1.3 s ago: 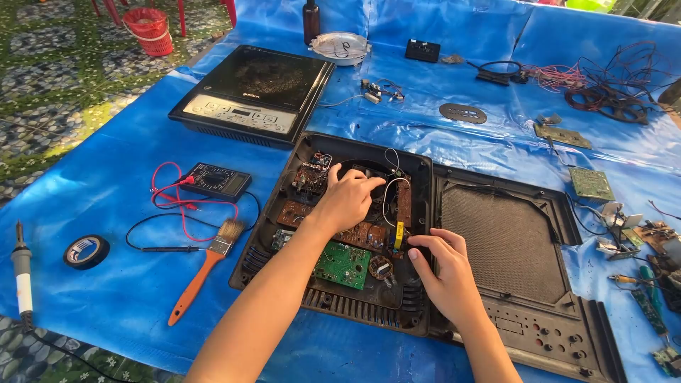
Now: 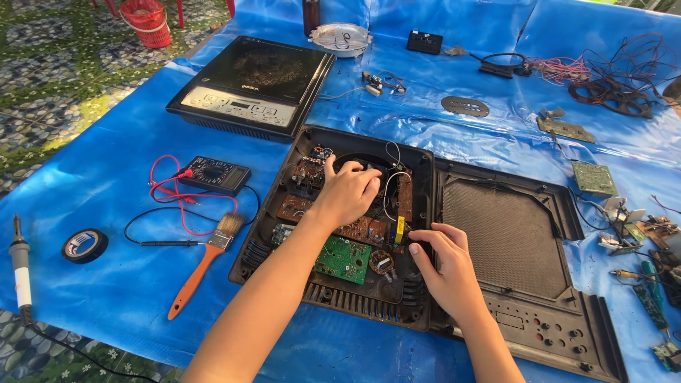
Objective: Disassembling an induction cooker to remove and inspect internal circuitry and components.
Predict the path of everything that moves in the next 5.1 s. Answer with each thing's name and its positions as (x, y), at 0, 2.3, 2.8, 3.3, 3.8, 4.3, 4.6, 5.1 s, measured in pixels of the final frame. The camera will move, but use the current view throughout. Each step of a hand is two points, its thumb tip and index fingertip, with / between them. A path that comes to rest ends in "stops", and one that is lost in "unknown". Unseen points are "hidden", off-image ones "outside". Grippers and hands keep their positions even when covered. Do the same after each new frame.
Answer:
left hand: (376, 179)/(380, 178) (377, 171)/(374, 171) (378, 170)/(374, 171) (380, 173)/(375, 169) (401, 179)/(408, 165) unknown
right hand: (414, 248)/(409, 238) (614, 364)/outside (473, 328)/(463, 326) (444, 256)/(433, 269) (419, 264)/(408, 266) (419, 260)/(415, 268) stops

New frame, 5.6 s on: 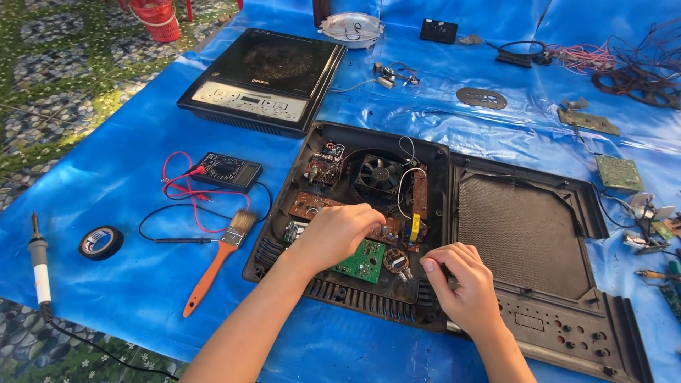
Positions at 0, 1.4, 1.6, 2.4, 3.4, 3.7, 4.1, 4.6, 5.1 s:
right hand: (427, 261)/(424, 268) (414, 278)/(402, 241) (406, 280)/(400, 242) stops

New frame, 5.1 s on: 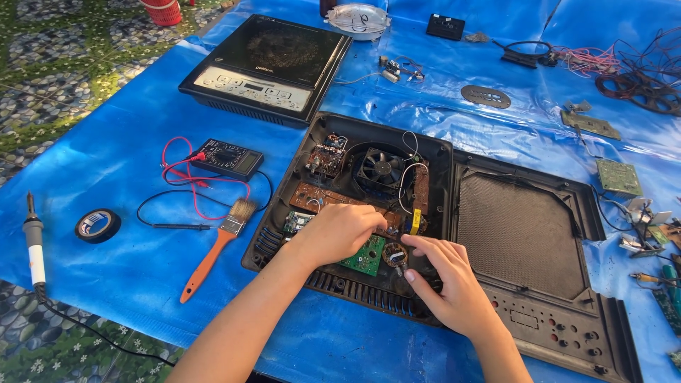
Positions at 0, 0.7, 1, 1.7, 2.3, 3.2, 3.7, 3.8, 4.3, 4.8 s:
right hand: (409, 272)/(402, 241) (409, 273)/(402, 242) (409, 273)/(401, 242) (407, 274)/(399, 245) (408, 275)/(399, 245) (408, 274)/(398, 246) (407, 274)/(398, 242) (408, 274)/(399, 242) (406, 277)/(397, 243) (399, 287)/(391, 249)

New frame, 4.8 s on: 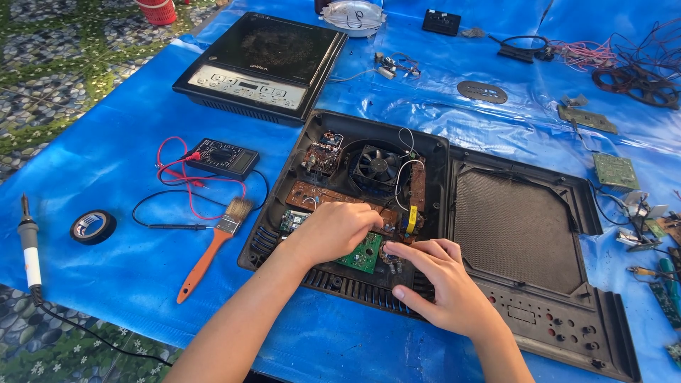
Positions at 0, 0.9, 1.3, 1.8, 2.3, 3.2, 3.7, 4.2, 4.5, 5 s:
copper toroidal coil with white label: (392, 253) (392, 253) (392, 253) (395, 254) (394, 271) stops
right hand: (395, 285)/(387, 246) (395, 282)/(386, 246) (406, 257)/(400, 239) (402, 262)/(397, 254) (405, 275)/(388, 268) (393, 281)/(409, 278) (403, 263)/(399, 260) (401, 271)/(395, 265) (403, 271)/(396, 263) (402, 280)/(395, 270)

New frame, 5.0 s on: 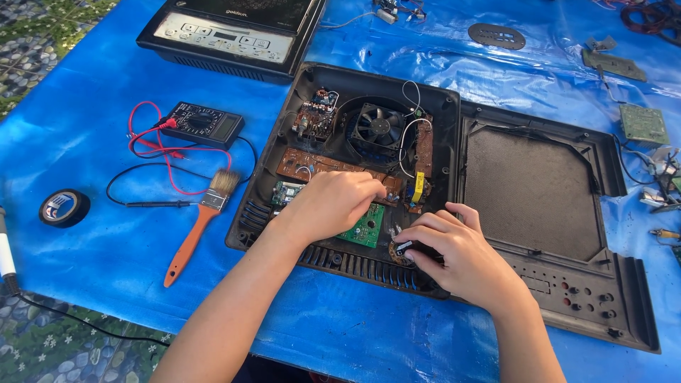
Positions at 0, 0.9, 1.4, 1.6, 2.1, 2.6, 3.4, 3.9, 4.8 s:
right hand: (408, 255)/(400, 244) (409, 250)/(397, 247) (412, 251)/(396, 246) (412, 251)/(394, 244) (409, 246)/(400, 221) (408, 250)/(401, 239) (420, 243)/(403, 246) (424, 244)/(404, 246) (393, 247)/(382, 236)

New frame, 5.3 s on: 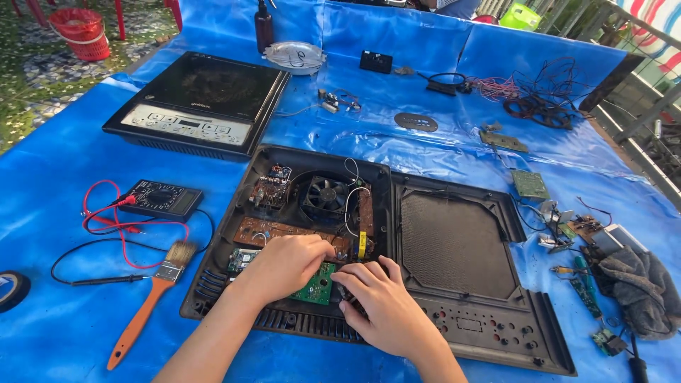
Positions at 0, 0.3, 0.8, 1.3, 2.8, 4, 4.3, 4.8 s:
left hand: (322, 256)/(331, 255) (324, 255)/(332, 253) (322, 256)/(331, 252) (322, 256)/(332, 251) (321, 255)/(332, 250) (260, 267)/(261, 265) (256, 260)/(258, 263) (260, 257)/(253, 255)
right hand: (341, 301)/(333, 283) (344, 298)/(333, 284) (362, 296)/(336, 286) (366, 292)/(336, 288) (363, 288)/(348, 290) (356, 288)/(350, 290) stops

